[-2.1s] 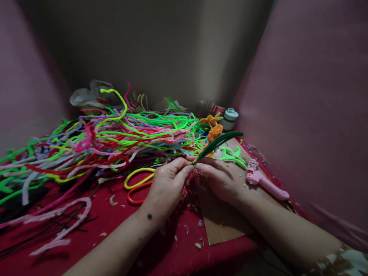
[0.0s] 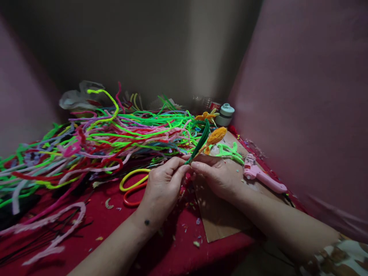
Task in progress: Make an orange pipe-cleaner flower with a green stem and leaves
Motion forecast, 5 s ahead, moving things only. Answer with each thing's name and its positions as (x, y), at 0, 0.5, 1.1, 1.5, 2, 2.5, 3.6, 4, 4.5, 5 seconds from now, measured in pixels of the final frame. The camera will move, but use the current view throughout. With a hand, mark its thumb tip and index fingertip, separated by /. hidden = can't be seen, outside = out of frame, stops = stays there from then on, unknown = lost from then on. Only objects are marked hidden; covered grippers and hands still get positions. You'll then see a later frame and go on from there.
left hand: (189, 166)/(191, 174) (193, 165)/(196, 175) (193, 170)/(190, 165) (186, 166)/(188, 172) (190, 164)/(188, 176) (192, 163)/(187, 176) (189, 165)/(190, 170) (191, 164)/(188, 175) (190, 165)/(193, 178) (190, 165)/(188, 176)
right hand: (192, 165)/(184, 158) (194, 165)/(186, 159) (193, 162)/(186, 159) (191, 164)/(183, 162) (192, 164)/(186, 169) (192, 164)/(184, 160) (192, 164)/(184, 165) (192, 163)/(187, 168) (192, 164)/(185, 164) (190, 165)/(184, 170)

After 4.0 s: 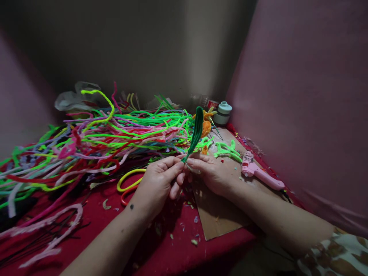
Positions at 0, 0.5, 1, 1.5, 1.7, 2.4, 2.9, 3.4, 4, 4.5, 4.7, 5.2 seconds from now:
left hand: (187, 163)/(184, 174) (187, 164)/(190, 177) (187, 164)/(185, 175) (188, 166)/(190, 175) (189, 168)/(193, 177) (187, 165)/(188, 173) (187, 165)/(187, 176) (189, 170)/(191, 170) (188, 163)/(190, 174) (187, 164)/(190, 174) (186, 165)/(191, 174) (193, 167)/(189, 171)
right hand: (188, 162)/(184, 167) (189, 163)/(182, 164) (186, 164)/(180, 169) (190, 167)/(185, 159) (192, 168)/(186, 161) (189, 163)/(183, 162) (189, 164)/(182, 163) (187, 164)/(184, 163) (190, 163)/(184, 164) (189, 163)/(182, 157) (190, 164)/(183, 159) (190, 161)/(188, 164)

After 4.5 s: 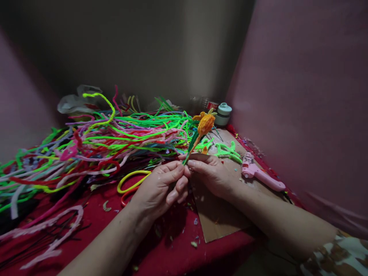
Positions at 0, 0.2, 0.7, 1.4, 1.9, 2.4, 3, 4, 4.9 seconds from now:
right hand: (189, 165)/(181, 159) (189, 165)/(182, 161) (189, 163)/(188, 165) (186, 165)/(181, 172) (189, 165)/(183, 159) (189, 165)/(184, 160) (187, 165)/(180, 163) (190, 166)/(182, 161) (186, 168)/(181, 168)

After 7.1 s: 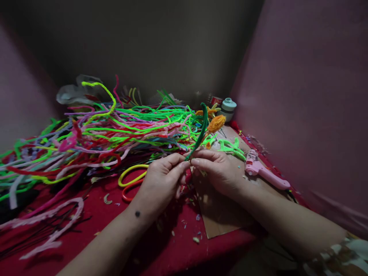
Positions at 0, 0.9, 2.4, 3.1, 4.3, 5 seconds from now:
orange pipe-cleaner flower with green stem and leaf: (202, 136) (206, 137) (209, 144) (208, 143) (208, 138) (207, 141)
left hand: (191, 163)/(187, 176) (190, 161)/(196, 174) (185, 161)/(184, 170) (187, 162)/(184, 174) (192, 164)/(185, 174) (191, 165)/(190, 173)

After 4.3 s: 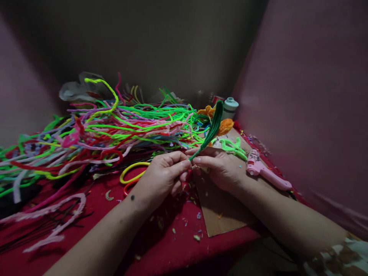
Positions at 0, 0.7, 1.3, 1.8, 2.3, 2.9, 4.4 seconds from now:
orange pipe-cleaner flower with green stem and leaf: (211, 136) (210, 140) (209, 144) (210, 144) (210, 139) (209, 133) (206, 133)
left hand: (194, 163)/(188, 173) (193, 163)/(192, 172) (187, 167)/(192, 165) (189, 163)/(191, 172) (193, 165)/(193, 172) (191, 160)/(191, 169) (190, 160)/(191, 169)

